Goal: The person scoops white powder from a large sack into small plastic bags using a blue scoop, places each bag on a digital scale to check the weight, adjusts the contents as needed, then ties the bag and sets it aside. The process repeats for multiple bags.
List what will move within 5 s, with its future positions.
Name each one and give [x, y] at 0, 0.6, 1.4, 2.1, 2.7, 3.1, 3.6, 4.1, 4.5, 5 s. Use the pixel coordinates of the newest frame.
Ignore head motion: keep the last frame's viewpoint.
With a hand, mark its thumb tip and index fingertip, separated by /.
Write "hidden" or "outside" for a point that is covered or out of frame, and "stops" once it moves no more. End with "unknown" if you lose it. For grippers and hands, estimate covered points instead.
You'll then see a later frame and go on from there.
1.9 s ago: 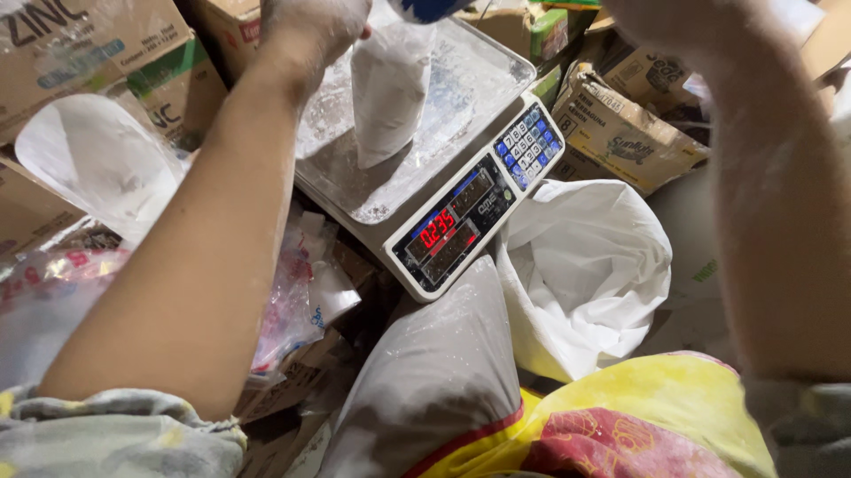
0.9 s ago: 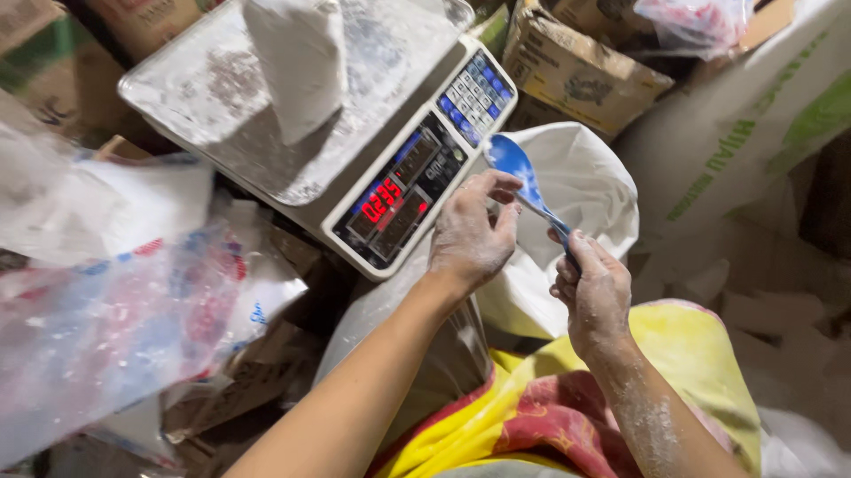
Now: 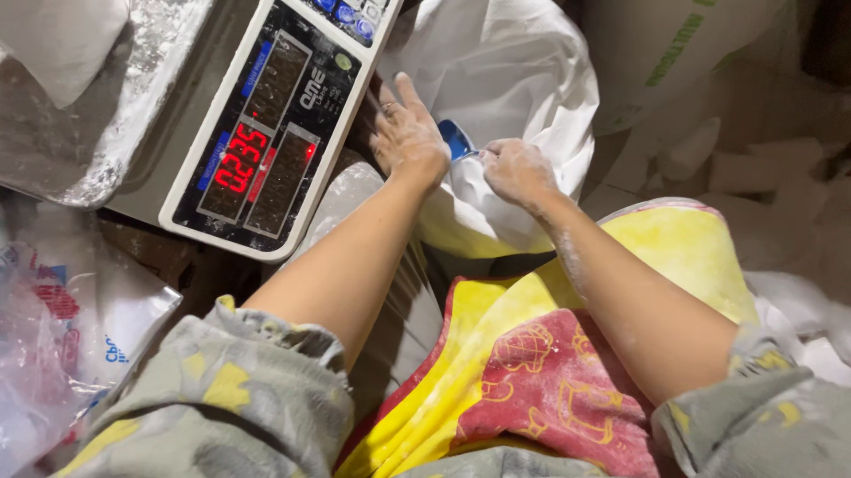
blue plastic scoop: [456, 141] [467, 143] hidden hidden [486, 108] [489, 107] [485, 115] [494, 108] [488, 99] [418, 13]
large white sack: [499, 113] [524, 121] [606, 137] [596, 143] [537, 137] [500, 134] [491, 131] [483, 158] stops
left hand: [425, 125]/[390, 81] [442, 98]/[437, 95] [554, 55]/[565, 55] [566, 42]/[581, 58] [423, 12]/[409, 6] [425, 109]/[392, 92] [439, 134]/[376, 76] [454, 119]/[421, 77] [402, 87]/[399, 67] [334, 106]/[325, 71]
right hand: [486, 155]/[486, 156] [489, 171]/[494, 174] [482, 164]/[490, 155] [492, 156]/[492, 161] [543, 119]/[532, 129] [538, 120]/[533, 123] [548, 126]/[535, 138] [573, 120]/[559, 137] [583, 107]/[593, 133] outside/[576, 32]

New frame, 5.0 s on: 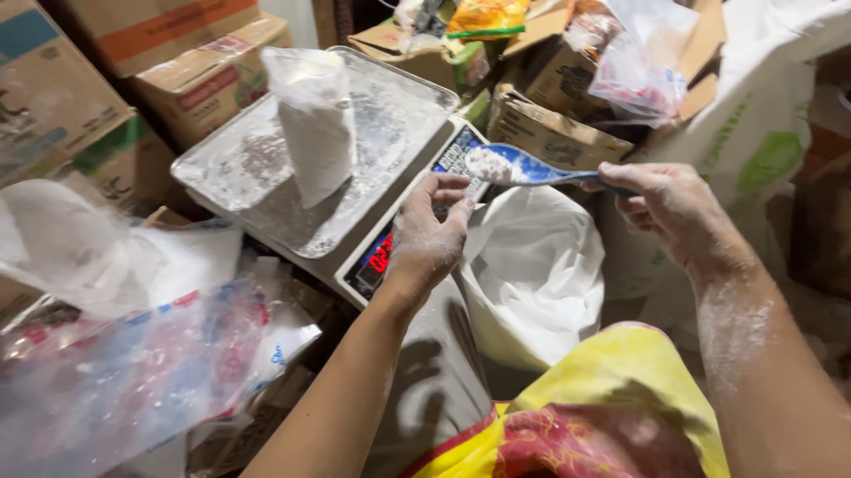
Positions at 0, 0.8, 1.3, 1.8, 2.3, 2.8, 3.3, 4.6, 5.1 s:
blue plastic scoop: [516, 167] [363, 30] [337, 51] [316, 49] [330, 26] [391, 38] [391, 55] [308, 136] [265, 151]
small plastic bag of white powder: [315, 126] [329, 131] [321, 129] [314, 126] [306, 122] [292, 98] [252, 77] stops
left hand: [465, 204]/[461, 187] [297, 54]/[221, 39] [295, 78]/[264, 52] [293, 73]/[261, 59] [289, 73]/[260, 64] [302, 90]/[280, 86] [315, 114]/[308, 110] [317, 223]/[311, 193] [203, 250]/[203, 239]
right hand: [608, 169]/[610, 189] outside/[454, 23] [390, 28]/[396, 24] [376, 64]/[372, 54] [402, 47]/[398, 38] [461, 60]/[456, 71] [465, 80]/[457, 93] [423, 173]/[412, 176] [388, 180]/[378, 183]

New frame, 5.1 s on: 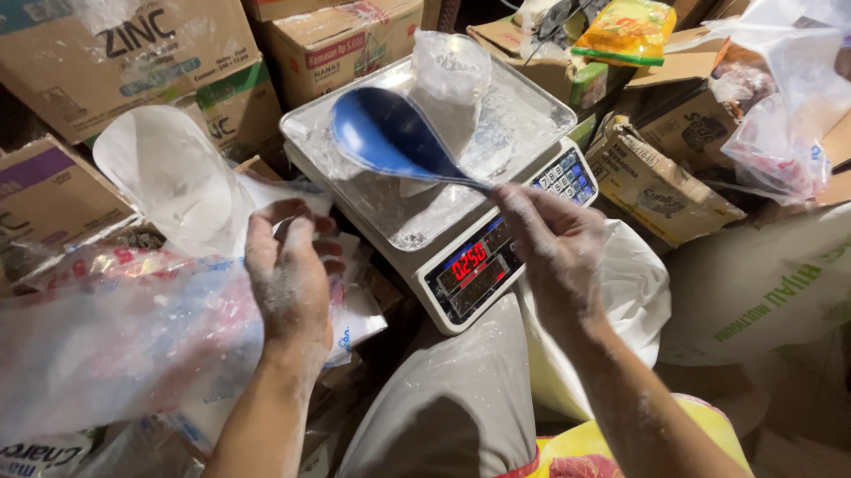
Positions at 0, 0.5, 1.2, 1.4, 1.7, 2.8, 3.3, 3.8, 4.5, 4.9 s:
blue plastic scoop: [396, 138] [515, 34] [511, 18] [508, 21] [522, 25] [318, 262] [280, 249] [269, 259] [261, 272] [261, 272]
left hand: [306, 217]/[307, 206] [506, 122]/[487, 65] [505, 91]/[451, 43] [515, 87]/[472, 30] [462, 76]/[444, 72] [244, 205]/[247, 190] [292, 282]/[274, 253] [308, 291]/[307, 273] [360, 268]/[360, 252] [410, 155]/[401, 143]
right hand: [509, 198]/[494, 197] [578, 95]/[580, 83] [566, 88]/[574, 73] [565, 88]/[573, 74] [582, 96]/[587, 82] [393, 270]/[387, 265] [365, 287]/[358, 254] [372, 316]/[365, 272] [417, 278]/[416, 244] [491, 173]/[510, 136]

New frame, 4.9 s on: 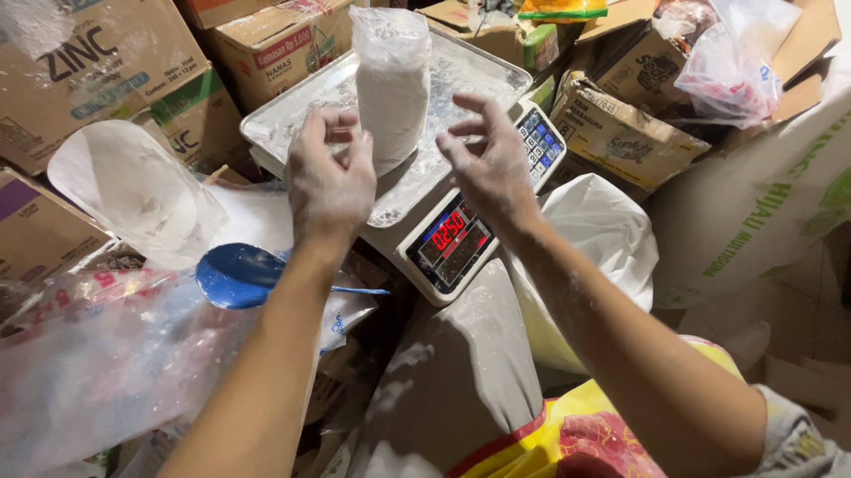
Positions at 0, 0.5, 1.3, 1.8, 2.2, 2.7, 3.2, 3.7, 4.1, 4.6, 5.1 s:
small plastic bag of white powder: [392, 90] [396, 88] [404, 117] [494, 148] [538, 266] [588, 299] [624, 329] [615, 321] [621, 321] [628, 316] [619, 320]
left hand: [360, 133]/[349, 124] [360, 10]/[343, 48] [389, 13]/[379, 28] [473, 31]/[469, 47] [516, 169]/[503, 175] [553, 227]/[557, 217] [580, 268]/[564, 278] [613, 252]/[619, 241] [606, 263]/[621, 252] stops
right hand: [442, 140]/[456, 101] [438, 28]/[438, 31] [437, 17]/[431, 32] [580, 68]/[567, 27] [602, 210]/[586, 177] [663, 271]/[636, 242] [680, 292]/[662, 260] [654, 338]/[643, 311] [655, 332]/[649, 320] [669, 328]/[663, 299] [696, 325]/[687, 296]

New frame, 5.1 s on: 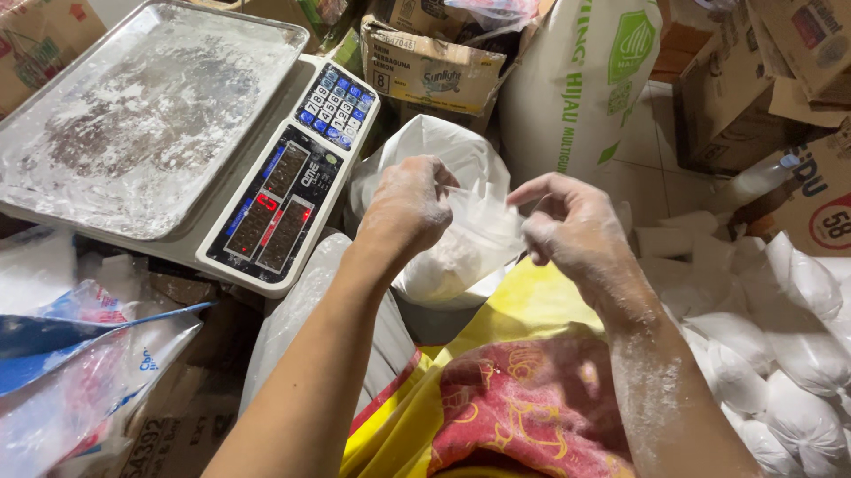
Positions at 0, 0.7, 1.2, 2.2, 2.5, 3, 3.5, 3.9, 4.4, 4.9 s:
small plastic bag of white powder: [459, 250] [460, 253] [484, 256] [493, 267] [461, 285] [447, 301] [456, 309] [456, 314] [451, 289] [422, 229]
left hand: [437, 196]/[451, 185] [448, 191]/[463, 184] [479, 210]/[486, 171] [502, 229]/[522, 238] [489, 245]/[498, 227] [487, 265]/[500, 270] [476, 307]/[465, 298] [473, 298]/[472, 294] [466, 261]/[471, 262] [427, 184]/[437, 197]
right hand: [532, 229]/[518, 205] [453, 259]/[470, 212] [478, 225]/[470, 189] [475, 166]/[458, 170] [443, 209]/[437, 147] [457, 271]/[462, 220] [485, 301]/[502, 269] [487, 301]/[501, 281] [481, 254]/[495, 260] [452, 127]/[462, 167]

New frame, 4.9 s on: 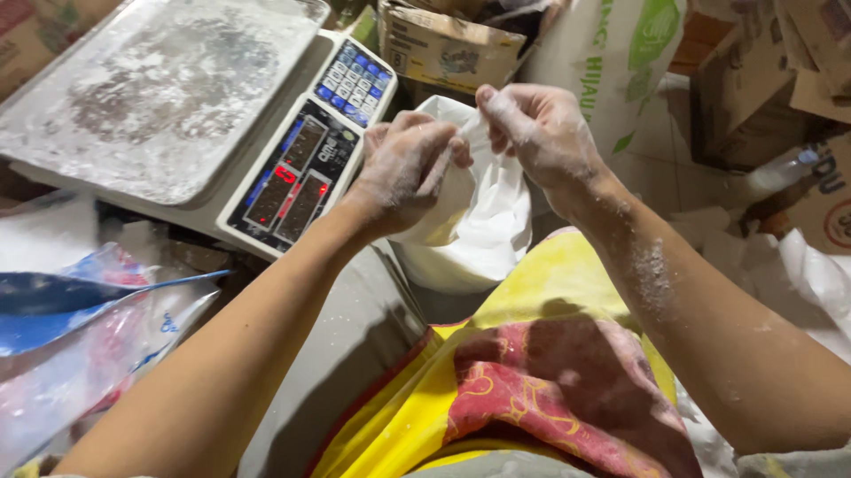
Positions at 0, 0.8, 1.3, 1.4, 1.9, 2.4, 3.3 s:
small plastic bag of white powder: [445, 199] [313, 199] [307, 185] [308, 187] [312, 193] [313, 220] [267, 345]
left hand: [453, 154]/[461, 167] [307, 121]/[317, 117] [300, 127]/[292, 72] [319, 147]/[331, 119] [312, 130]/[331, 156] [295, 135]/[329, 148] [288, 301]/[278, 330]
right hand: [482, 94]/[490, 137] [326, 180]/[322, 145] [303, 90]/[315, 117] [301, 81]/[310, 101] [305, 141]/[282, 128] [313, 77]/[293, 97] [379, 163]/[440, 220]

